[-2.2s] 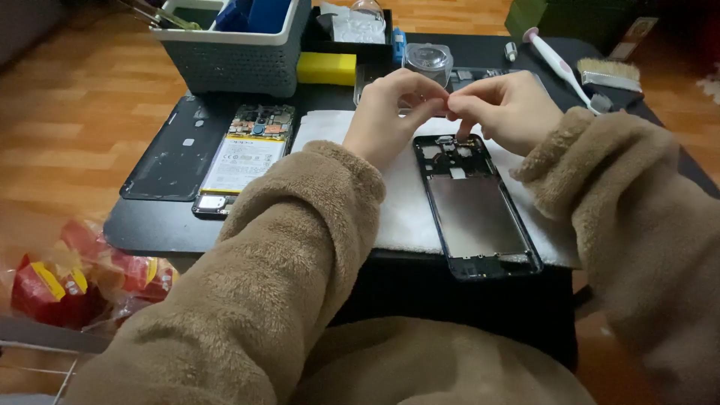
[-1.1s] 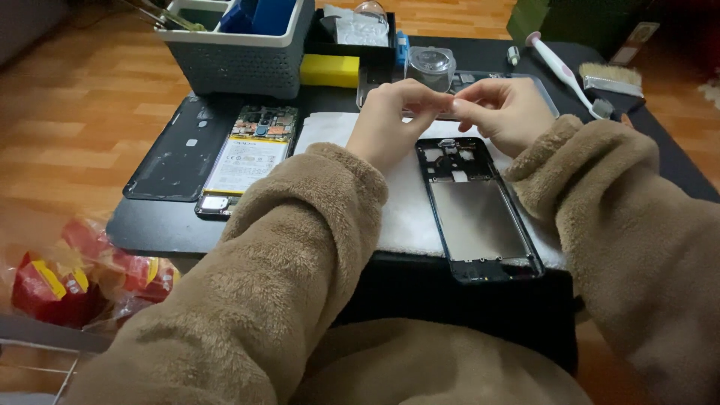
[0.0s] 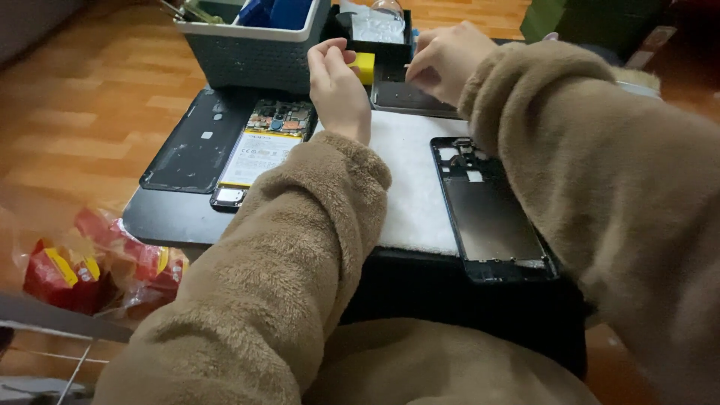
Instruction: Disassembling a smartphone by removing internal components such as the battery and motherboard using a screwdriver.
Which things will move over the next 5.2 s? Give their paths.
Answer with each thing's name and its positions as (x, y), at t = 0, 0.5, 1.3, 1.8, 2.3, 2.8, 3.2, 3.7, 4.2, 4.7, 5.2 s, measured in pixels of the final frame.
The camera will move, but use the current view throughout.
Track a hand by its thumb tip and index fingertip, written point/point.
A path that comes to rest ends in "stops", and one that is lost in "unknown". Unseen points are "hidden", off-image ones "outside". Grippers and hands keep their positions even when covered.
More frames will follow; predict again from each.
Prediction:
small metal bracket: hidden (467, 150) (465, 155) (471, 145) (489, 126) (491, 127) (489, 125) (508, 115) (525, 107) (540, 98) (536, 92)
left hand: (328, 54)/(345, 44) (440, 101)/(447, 105) (443, 119)/(448, 115) (441, 120)/(448, 115) (441, 120)/(448, 115) (441, 121)/(448, 118) (440, 123)/(447, 118) (441, 123)/(448, 118) (438, 125)/(445, 129) stops
right hand: (416, 78)/(412, 85) (508, 121)/(478, 135) (474, 152)/(473, 144) (475, 140)/(474, 136) (493, 120)/(495, 121) (494, 120)/(495, 121) (492, 124)/(492, 123) (505, 124)/(503, 124) (538, 93)/(540, 95) (540, 98)/(547, 99) (542, 90)/(538, 94)

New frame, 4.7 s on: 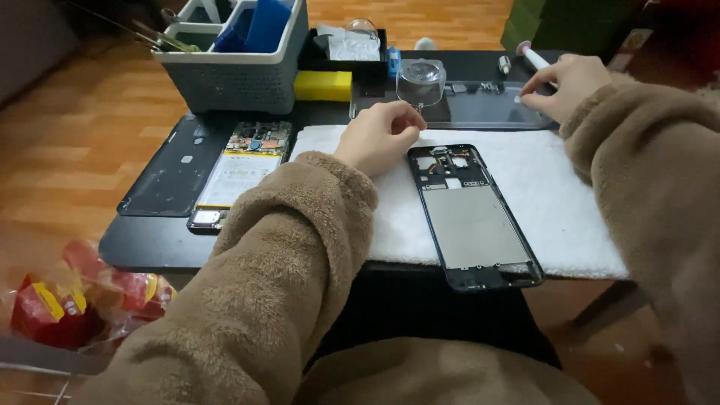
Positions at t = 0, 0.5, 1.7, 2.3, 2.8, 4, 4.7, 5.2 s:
small metal bracket: (519, 100) (514, 94) (505, 87) (502, 89) hidden hidden hidden hidden
left hand: (413, 129)/(424, 133) (415, 128)/(425, 131) (413, 129)/(425, 133) (415, 130)/(426, 133) (427, 142)/(432, 142) (426, 127)/(446, 125) (418, 134)/(439, 138) (419, 135)/(439, 140)
right hand: (518, 99)/(526, 100) (520, 92)/(517, 97) (524, 89)/(508, 86) (540, 72)/(509, 68) (455, 139)/(463, 139) (454, 100)/(455, 128) (448, 107)/(465, 125) (449, 109)/(461, 125)

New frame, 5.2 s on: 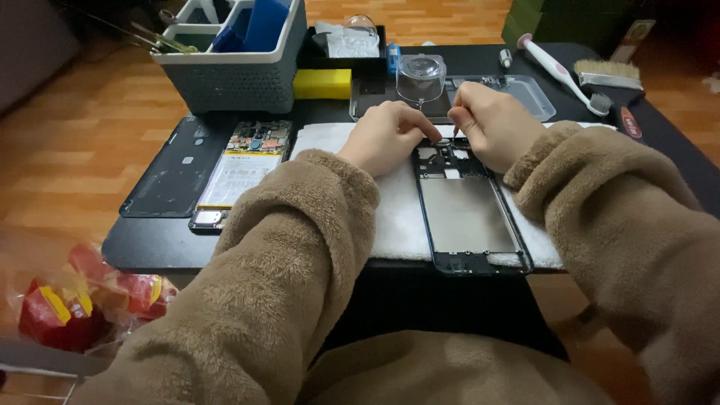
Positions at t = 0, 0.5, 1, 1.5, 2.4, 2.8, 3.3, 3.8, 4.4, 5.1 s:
thin metal screwdriver: (457, 129) (456, 131) (454, 131) (455, 131) (457, 133) (457, 128) (457, 121) (460, 110) (466, 103) (458, 113)
left hand: (419, 132)/(440, 137) (419, 133)/(440, 137) (416, 131)/(439, 141) (413, 133)/(439, 141) (414, 131)/(440, 141) (416, 130)/(440, 140) (440, 143)/(446, 134) (438, 136)/(443, 139) (423, 114)/(420, 112) (354, 85)/(366, 89)
right hand: (449, 106)/(461, 121) (450, 115)/(461, 120) (440, 119)/(477, 126) (463, 123)/(456, 132) (454, 120)/(439, 111) (449, 125)/(451, 128) (452, 113)/(453, 105) (444, 111)/(447, 102) (448, 106)/(456, 91) (439, 120)/(457, 111)

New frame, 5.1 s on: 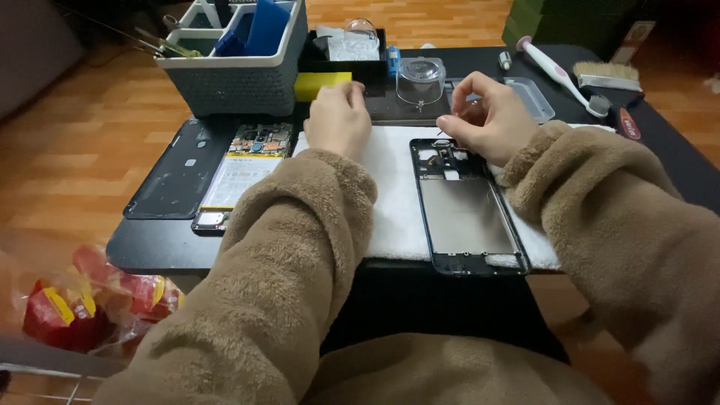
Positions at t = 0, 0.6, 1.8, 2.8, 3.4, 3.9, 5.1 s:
thin metal screwdriver: (457, 116) hidden hidden hidden hidden hidden (442, 126)
left hand: (354, 88)/(365, 91) (420, 142)/(432, 131) (422, 146)/(432, 138) (423, 145)/(427, 137) (424, 147)/(431, 138) stops
right hand: (438, 123)/(456, 114) (435, 107)/(436, 126) (430, 114)/(450, 132) (430, 120)/(421, 124) (441, 126)/(431, 115) (435, 128)/(426, 112) (446, 120)/(438, 111)

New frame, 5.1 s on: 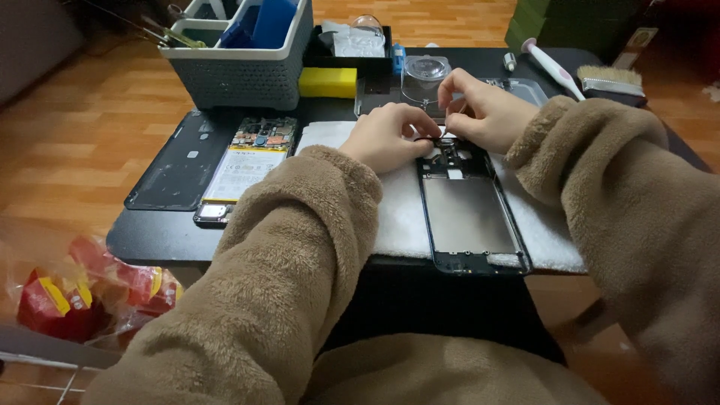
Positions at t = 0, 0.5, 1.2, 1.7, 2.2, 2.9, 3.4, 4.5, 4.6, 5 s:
thin metal screwdriver: (448, 125) (450, 118) (484, 127) (483, 134) hidden hidden hidden hidden hidden hidden
small phone component with flex cable: hidden hidden (448, 149) (446, 146) (444, 143) hidden hidden (530, 86) stops
left hand: (427, 146)/(440, 137) (442, 143)/(441, 139) (371, 102)/(376, 100) (368, 94)/(374, 96) (427, 119)/(431, 120) (424, 129)/(428, 139) stops
right hand: (452, 119)/(444, 109) (452, 111)/(446, 99) (464, 128)/(451, 127) (450, 139)/(453, 134) (444, 134)/(451, 133) (553, 84)/(544, 96) (558, 68)/(549, 74) (574, 99)/(535, 86) stops

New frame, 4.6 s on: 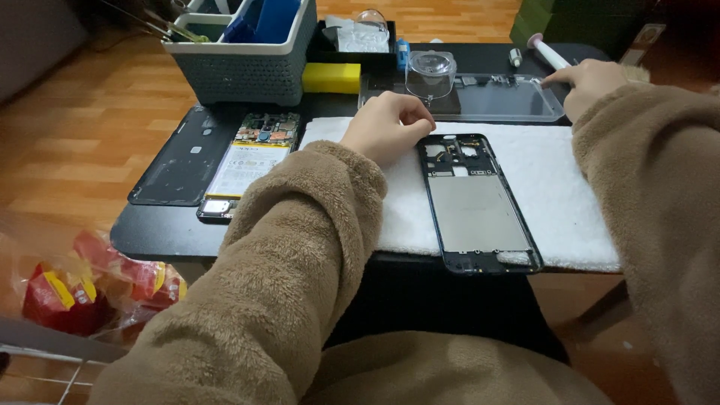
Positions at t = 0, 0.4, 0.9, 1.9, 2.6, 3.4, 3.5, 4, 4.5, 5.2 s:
black phone midframe: (477, 204) (477, 204) (477, 204) (477, 204) (477, 204) (455, 140) (401, 120) (180, 156) (189, 159) hidden
thin metal screwdriver: hidden hidden hidden hidden hidden (525, 92) (521, 95) (502, 113) stops
left hand: (426, 123)/(433, 133) (429, 124)/(434, 133) (429, 123)/(434, 133) (429, 123)/(434, 133) (432, 134)/(435, 137) (398, 70)/(405, 84) (359, 31)/(361, 48) (183, 93)/(184, 101) (198, 103)/(200, 98) (249, 191)/(290, 99)
right hand: (584, 94)/(541, 88) (580, 91)/(541, 86) (581, 89)/(540, 82) (582, 78)/(546, 59) (479, 102)/(465, 119) (542, 56)/(513, 102) (539, 58)/(508, 105) (516, 71)/(490, 126) (517, 70)/(496, 123) (513, 70)/(496, 123)

